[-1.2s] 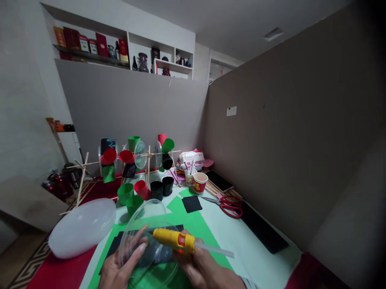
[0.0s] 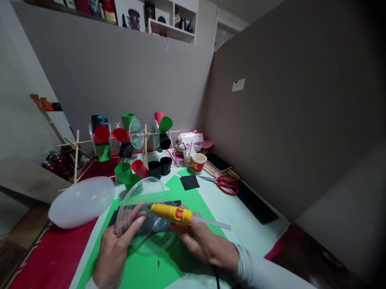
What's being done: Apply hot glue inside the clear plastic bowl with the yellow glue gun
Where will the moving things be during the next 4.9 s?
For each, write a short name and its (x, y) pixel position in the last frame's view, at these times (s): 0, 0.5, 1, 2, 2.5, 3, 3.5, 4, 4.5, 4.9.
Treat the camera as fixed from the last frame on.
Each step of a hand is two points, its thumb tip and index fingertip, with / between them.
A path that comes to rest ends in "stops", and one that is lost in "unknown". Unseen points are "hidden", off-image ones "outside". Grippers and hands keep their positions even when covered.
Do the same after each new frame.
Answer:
right hand: (171, 231)/(168, 221) (170, 232)/(166, 222) (177, 235)/(169, 223) (177, 234)/(165, 225) (177, 236)/(167, 223) (170, 233)/(163, 219) (176, 238)/(167, 226) (178, 237)/(167, 220) (174, 234)/(164, 218) (173, 233)/(164, 223)

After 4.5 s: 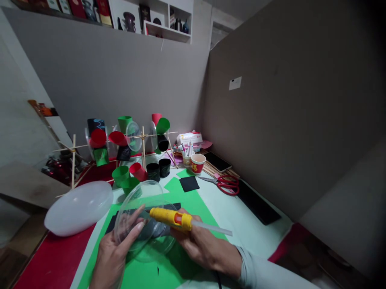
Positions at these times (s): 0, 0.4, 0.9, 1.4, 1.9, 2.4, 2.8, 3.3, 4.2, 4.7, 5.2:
yellow hot glue gun: (172, 218) (172, 218) (172, 218) (172, 219) (172, 219) (172, 219) (171, 219) (171, 219) (169, 215) (164, 210) (167, 212)
left hand: (145, 219)/(141, 208) (144, 219)/(141, 208) (145, 220)/(141, 209) (146, 220)/(142, 209) (145, 219)/(141, 208) (143, 220)/(140, 210) (143, 218)/(140, 208) (143, 220)/(140, 209) (144, 216)/(139, 205) (141, 212)/(137, 203) unknown
right hand: (174, 239)/(164, 223) (173, 238)/(164, 227) (174, 236)/(165, 228) (173, 236)/(164, 227) (174, 238)/(168, 234) (174, 238)/(167, 234) (175, 236)/(167, 233) (175, 239)/(168, 235) (173, 235)/(165, 228) (167, 220)/(163, 221) (169, 221)/(165, 222)

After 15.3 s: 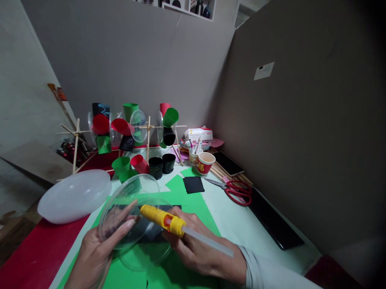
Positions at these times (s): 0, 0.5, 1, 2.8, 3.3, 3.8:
right hand: (165, 233)/(167, 236) (167, 232)/(167, 235) (167, 233)/(167, 235) (165, 235)/(168, 224) (161, 234)/(166, 218) (167, 233)/(166, 236)

